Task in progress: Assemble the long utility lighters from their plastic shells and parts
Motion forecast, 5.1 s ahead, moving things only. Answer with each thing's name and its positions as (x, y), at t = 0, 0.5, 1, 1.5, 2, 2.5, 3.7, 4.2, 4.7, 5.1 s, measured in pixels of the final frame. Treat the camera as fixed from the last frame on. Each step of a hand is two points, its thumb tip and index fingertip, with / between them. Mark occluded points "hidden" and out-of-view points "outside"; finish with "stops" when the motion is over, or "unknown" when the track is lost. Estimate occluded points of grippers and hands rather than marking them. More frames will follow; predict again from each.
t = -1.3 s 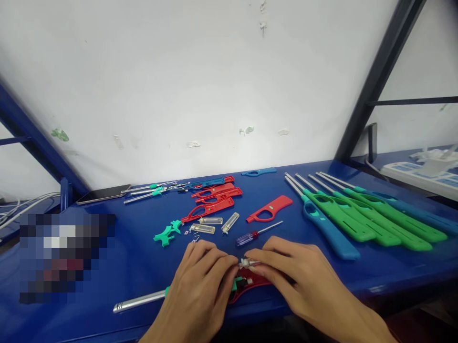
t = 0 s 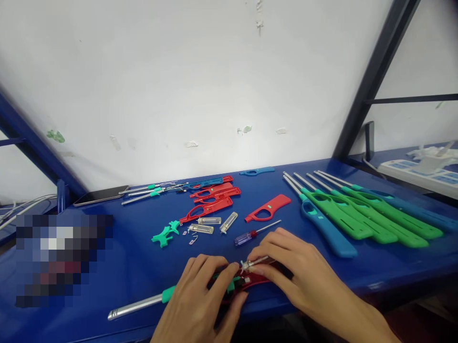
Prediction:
red utility lighter with metal wand: (206, 287) (206, 288) (206, 289) (206, 288) (205, 286) (203, 289) (197, 289) (195, 287) (198, 287) (200, 287)
red plastic cover shell: (270, 208) (270, 208) (270, 208) (270, 208) (270, 208) (270, 211) (263, 203) (265, 189) (256, 274) (242, 276)
left hand: (237, 283)/(243, 269) (235, 283)/(243, 271) (237, 284)/(245, 274) (240, 283)/(247, 281) (236, 285)/(246, 278) (234, 288)/(238, 267) (183, 277)/(199, 278) (178, 272)/(190, 252) unknown
right hand: (254, 262)/(250, 268) (253, 264)/(246, 266) (253, 264)/(245, 268) (253, 265)/(244, 268) (264, 245)/(253, 246) (280, 213)/(260, 207) (275, 208)/(271, 201) (282, 198)/(275, 200) (276, 280)/(255, 253) (255, 288)/(240, 262)

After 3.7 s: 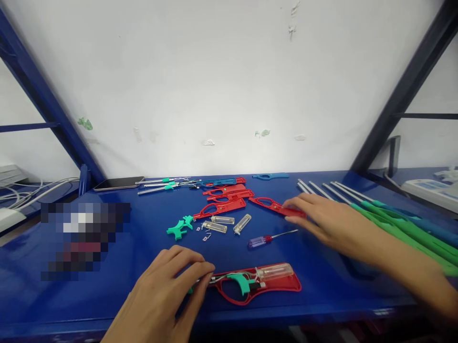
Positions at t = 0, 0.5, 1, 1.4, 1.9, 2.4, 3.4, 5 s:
red utility lighter with metal wand: (218, 284) (217, 282) (217, 282) (217, 283) (219, 283) (220, 283) (229, 277) (224, 287)
red plastic cover shell: (279, 208) (284, 193) (276, 278) (262, 277) (263, 280) (262, 281) (270, 282) (265, 290)
left hand: (204, 270)/(218, 273) (200, 264)/(213, 247) unknown
right hand: (293, 214)/(288, 207) (302, 205)/(292, 205) (296, 287)/(274, 256) (274, 292)/(258, 263) (274, 291)/(258, 270) (277, 287)/(259, 269) (273, 280)/(262, 275) (281, 291)/(266, 276)

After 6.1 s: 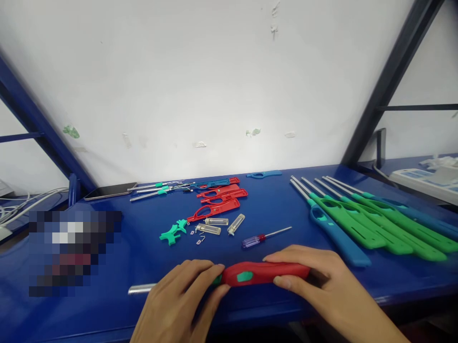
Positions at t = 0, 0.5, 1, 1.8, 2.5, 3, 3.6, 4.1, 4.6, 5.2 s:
red utility lighter with metal wand: (225, 277) (222, 278) (217, 277) (214, 277) (214, 277) (214, 277) (214, 277) (214, 277) (215, 272) (214, 270)
purple-handled screwdriver: (263, 237) (263, 237) (263, 237) (261, 237) (279, 211) (312, 218) (304, 229) (300, 233) (291, 261) (296, 266)
left hand: (226, 286)/(224, 270) (213, 278)/(224, 275) (211, 272)/(220, 272) (197, 234)/(199, 244) (229, 226)/(238, 231) (250, 245)/(267, 240) (259, 251)/(276, 232) (256, 245)/(277, 245) (237, 233)/(255, 233) (231, 236)/(250, 244)
right hand: (270, 273)/(261, 266) (272, 274)/(263, 264) (266, 272)/(253, 261) (266, 236)/(245, 233) (282, 217)/(270, 205) (300, 219)/(331, 185) (292, 232)/(321, 197) (281, 228)/(269, 218) (270, 281)/(264, 260) (263, 268)/(258, 267)

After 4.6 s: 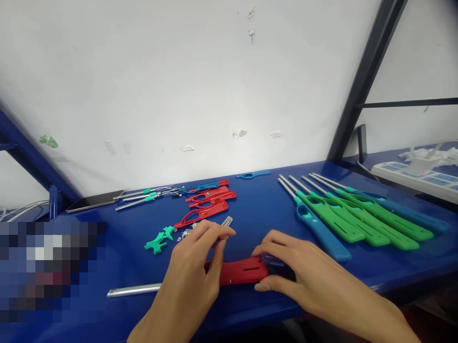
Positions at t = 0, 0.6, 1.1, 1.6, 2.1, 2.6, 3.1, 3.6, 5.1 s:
red utility lighter with metal wand: (199, 280) (198, 278) (195, 276) (192, 278) (200, 269) (193, 278) (193, 278) (193, 278) (194, 275)
purple-handled screwdriver: (276, 262) (278, 267) (284, 273) (289, 296) (281, 278) (308, 242) (300, 232) (298, 233) (272, 236)
left hand: (220, 238)/(237, 237) (215, 241)/(235, 248) (209, 253)/(231, 253) (207, 268)/(234, 264) (214, 241)/(240, 245) (238, 248)/(259, 235) (239, 252)/(250, 215) (240, 255)/(252, 219) (244, 260)/(264, 236)
right hand: (256, 284)/(250, 263) (245, 271)/(242, 271) (245, 287)/(243, 270) (267, 285)/(236, 272) (278, 270)/(239, 258) (311, 244)/(292, 261) (327, 219)/(313, 218) (325, 221)/(311, 221) (275, 223)/(263, 208)

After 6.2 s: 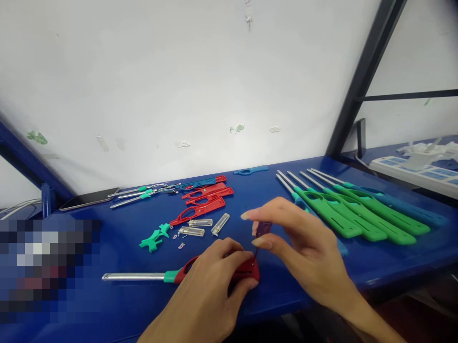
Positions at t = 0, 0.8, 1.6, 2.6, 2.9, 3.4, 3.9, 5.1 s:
purple-handled screwdriver: (259, 237) (260, 239) (257, 240) (261, 242) (259, 243) (259, 240) (256, 239) (265, 213)
right hand: (255, 234)/(242, 215) (263, 229)/(245, 217) (248, 240)/(237, 218) (259, 235)/(249, 224) (258, 241)/(245, 226) (260, 235)/(252, 224) (260, 235)/(239, 224) (271, 217)/(269, 224)

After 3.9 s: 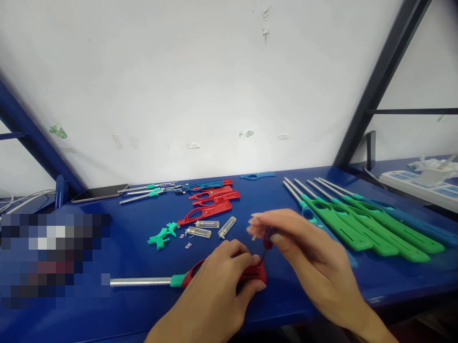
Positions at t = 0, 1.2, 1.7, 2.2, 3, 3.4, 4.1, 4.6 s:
red utility lighter with metal wand: (194, 277) (193, 276) (251, 249) (409, 194) (370, 210) (367, 215) stops
purple-handled screwdriver: (268, 243) (273, 219) (267, 231) (267, 231) (267, 231) (267, 231) (267, 231) hidden
red plastic half shell: (208, 212) (208, 212) (208, 212) (208, 212) (208, 212) (208, 212) (204, 212) (226, 245)
left hand: (260, 281)/(268, 274) (250, 277)/(260, 265) unknown
right hand: (273, 239)/(255, 227) (280, 223)/(278, 230) (282, 268)/(260, 257) (424, 193)/(415, 186) (338, 203)/(332, 197) (239, 215)/(228, 207) (215, 213)/(209, 204) (243, 247)/(231, 235)

